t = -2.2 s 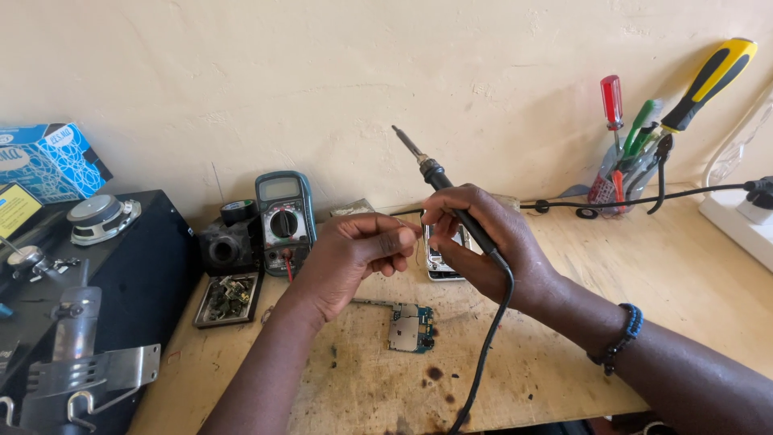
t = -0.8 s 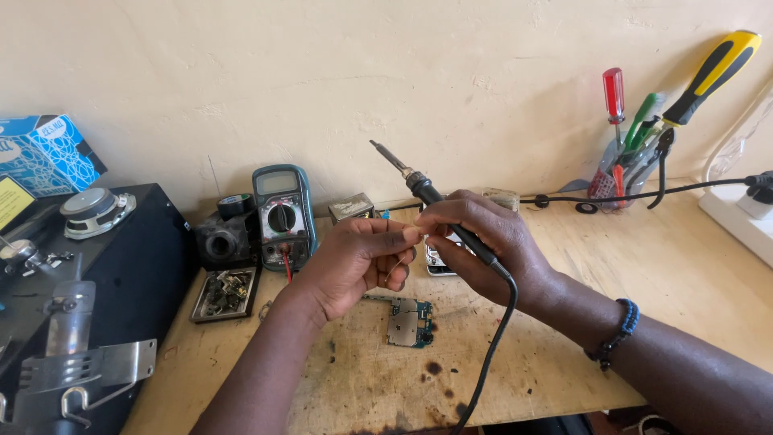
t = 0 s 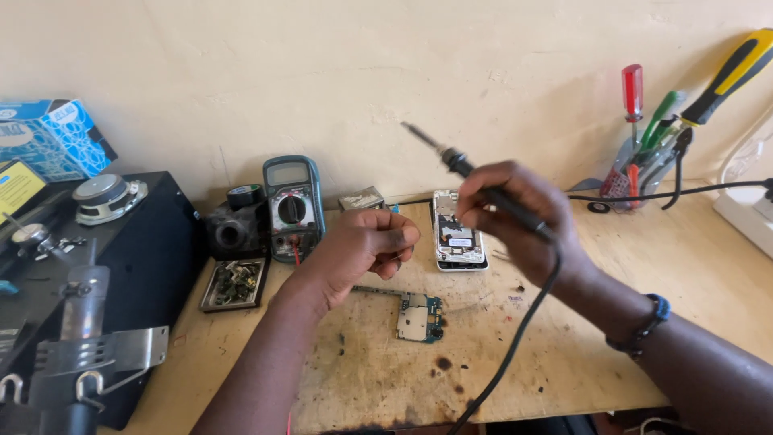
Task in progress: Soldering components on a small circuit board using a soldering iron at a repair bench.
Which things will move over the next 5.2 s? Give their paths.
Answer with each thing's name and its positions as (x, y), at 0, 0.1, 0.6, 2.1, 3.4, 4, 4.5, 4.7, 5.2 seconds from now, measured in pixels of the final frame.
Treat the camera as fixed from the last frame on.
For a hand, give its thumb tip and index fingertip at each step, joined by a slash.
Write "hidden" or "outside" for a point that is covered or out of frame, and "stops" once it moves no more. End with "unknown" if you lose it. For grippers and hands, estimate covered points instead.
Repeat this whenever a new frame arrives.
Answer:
black soldering iron: (476, 179) (492, 162) (520, 174) (492, 229) (483, 239) stops
short thin silver wire: (397, 257) hidden hidden (396, 314) stops
left hand: (415, 236)/(418, 240) (412, 248)/(416, 250) (418, 281)/(416, 290) (418, 303)/(417, 296) (423, 309)/(419, 300) stops
right hand: (456, 213)/(457, 187) (497, 171)/(483, 160) (557, 122)/(512, 168) (467, 255)/(475, 234) (456, 253)/(463, 242) stops

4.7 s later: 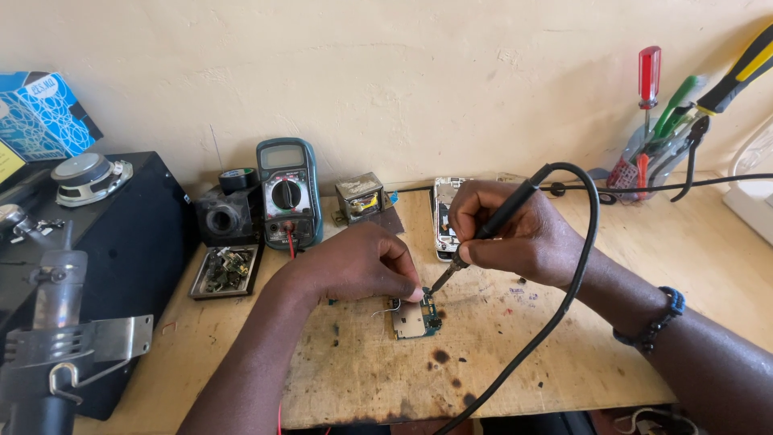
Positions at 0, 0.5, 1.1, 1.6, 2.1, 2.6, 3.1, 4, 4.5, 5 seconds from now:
black soldering iron: (484, 232) (486, 232) (516, 207) (518, 208) (513, 214) (510, 217) (506, 222) (494, 233) stops
right hand: (456, 249)/(462, 236) (456, 249)/(463, 237) (483, 222)/(499, 210) (486, 225)/(501, 212) (482, 233)/(497, 218) (477, 237)/(494, 222) (473, 240)/(488, 227) (462, 254)/(475, 241) stops

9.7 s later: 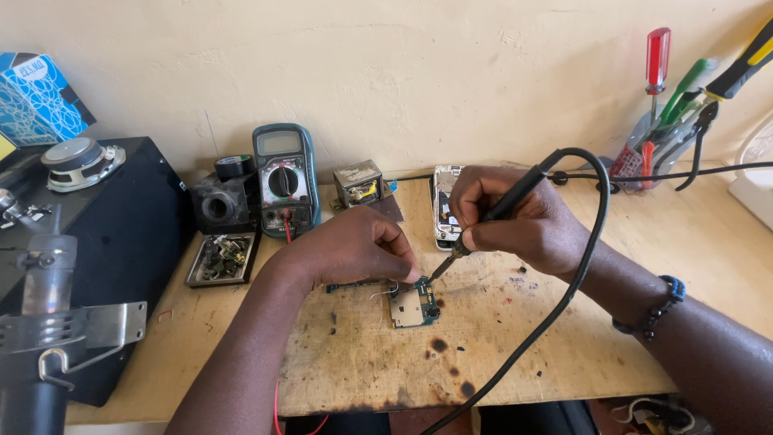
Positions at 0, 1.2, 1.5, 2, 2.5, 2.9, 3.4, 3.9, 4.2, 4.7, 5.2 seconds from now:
black soldering iron: (488, 219) (487, 219) (491, 215) (491, 215) (492, 215) (501, 206) (517, 186) (522, 176) (509, 164) (506, 148) (503, 150)
small green circuit board: (413, 304) (413, 304) (413, 304) (413, 304) (413, 304) (413, 304) (416, 301) (416, 262) (439, 195) stops
left hand: (417, 277)/(416, 272) (414, 277)/(415, 274) (414, 275)/(416, 272) (416, 278)/(416, 275) (414, 270)/(414, 269) (393, 241)/(405, 235) (399, 306)/(404, 264) (413, 282)/(405, 257) (437, 205)/(416, 186) (442, 200)/(417, 196) (443, 206)/(415, 201)
right hand: (459, 237)/(467, 226) (457, 237)/(467, 226) (458, 235)/(471, 224) (460, 235)/(473, 225) (460, 236)/(472, 224) (469, 223)/(480, 214) (487, 200)/(494, 192) (490, 180)/(504, 175) (479, 171)/(484, 151) (475, 175)/(472, 143) (473, 180)/(468, 151)

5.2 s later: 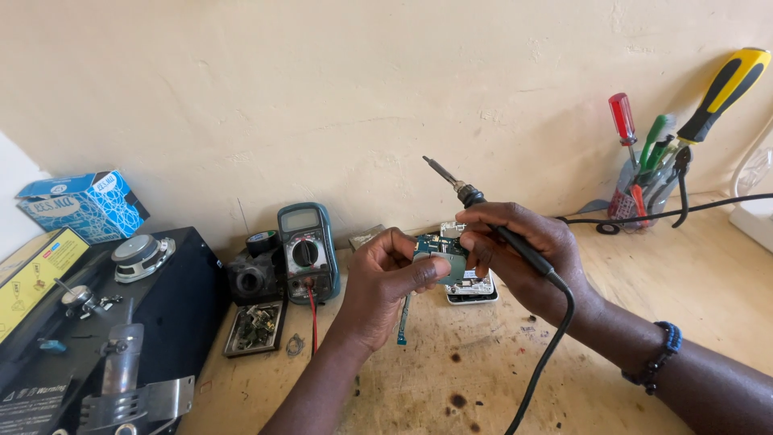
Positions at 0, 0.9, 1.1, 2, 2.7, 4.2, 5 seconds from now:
black soldering iron: (488, 215) (487, 217) (487, 217) (485, 219) (507, 212) (478, 253) (476, 256)
small green circuit board: (440, 260) (438, 261) (439, 260) (439, 261) (414, 310) stops
left hand: (444, 266)/(420, 262) (435, 261)/(417, 252) (435, 261)/(417, 252) (434, 259)/(418, 252) (419, 303)/(408, 297) stops
right hand: (466, 242)/(458, 219) (466, 243)/(458, 222) (466, 243)/(458, 223) (464, 245)/(458, 226) (482, 206)/(477, 199) (457, 249)/(450, 257) (454, 251)/(447, 256)

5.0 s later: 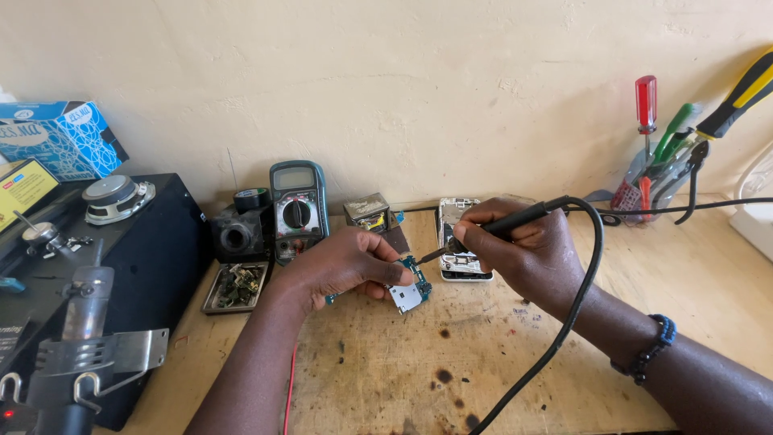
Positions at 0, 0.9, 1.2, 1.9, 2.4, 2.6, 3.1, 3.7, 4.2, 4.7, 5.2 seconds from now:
black soldering iron: (483, 233) (484, 232) (485, 232) (485, 229) (486, 228) (486, 229) (485, 228) (486, 229) (497, 231) (491, 212) (473, 205)
small green circuit board: (407, 285) (409, 284) (409, 283) (409, 284) (409, 283) (409, 284) (409, 285) (408, 285) (410, 285) (414, 268) (420, 249)
left hand: (414, 282)/(401, 270) (413, 281)/(402, 270) (413, 282)/(402, 270) (410, 283)/(400, 267) (409, 284)/(398, 266) (409, 283)/(398, 267) (408, 284)/(398, 268) (409, 283)/(398, 266) (410, 283)/(400, 267) (413, 271)/(404, 254) (436, 259)/(420, 248)
right hand: (461, 226)/(452, 230) (462, 225)/(452, 231) (462, 225)/(453, 230) (463, 225)/(455, 228) (463, 225)/(454, 229) (462, 227)/(454, 230) (463, 226)/(457, 229) (461, 226)/(454, 228) (468, 224)/(460, 226) (473, 201)/(468, 201) (449, 242)/(446, 198)

